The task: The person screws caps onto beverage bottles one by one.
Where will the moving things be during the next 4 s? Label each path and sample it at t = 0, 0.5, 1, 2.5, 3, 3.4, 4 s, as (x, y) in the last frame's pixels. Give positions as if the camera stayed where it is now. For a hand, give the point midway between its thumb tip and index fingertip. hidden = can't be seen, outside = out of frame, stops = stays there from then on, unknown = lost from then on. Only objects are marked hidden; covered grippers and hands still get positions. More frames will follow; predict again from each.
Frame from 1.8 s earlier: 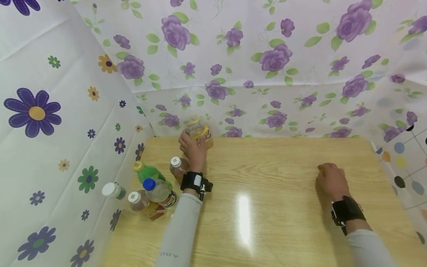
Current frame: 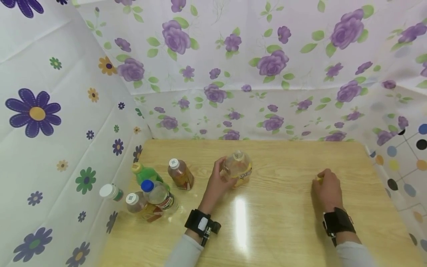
clear plastic bottle with yellow label: (238, 168) (240, 175) (241, 175) (250, 183) stops
yellow bottle cap: (319, 179) (319, 179) (289, 168) (255, 169) stops
left hand: (229, 166) (232, 171) (233, 172) (245, 180) stops
right hand: (312, 177) (310, 176) (278, 165) (250, 171) stops

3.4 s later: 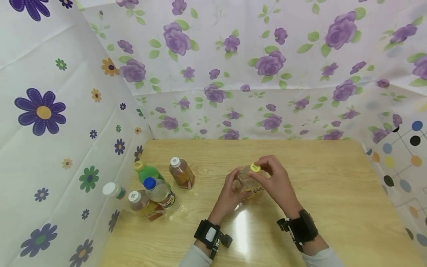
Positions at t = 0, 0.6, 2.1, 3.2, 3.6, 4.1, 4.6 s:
yellow bottle cap: (255, 168) (255, 168) hidden (266, 179) (264, 173) (265, 172) (263, 177)
right hand: (249, 169) (248, 169) (260, 172) (260, 178) (255, 172) (259, 170) (255, 177)

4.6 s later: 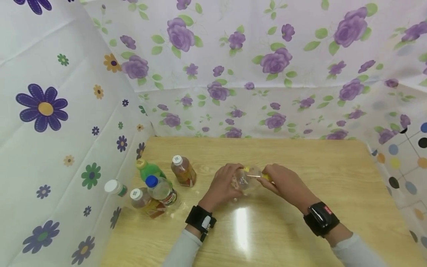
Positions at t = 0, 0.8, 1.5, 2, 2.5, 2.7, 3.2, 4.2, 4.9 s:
yellow bottle cap: (266, 177) (268, 177) (270, 174) (274, 167) (276, 165) (274, 168) (277, 164) (264, 172) (272, 170)
right hand: (258, 177) (261, 177) (261, 172) (267, 167) (270, 164) (263, 166) (268, 164) (255, 169) (265, 168)

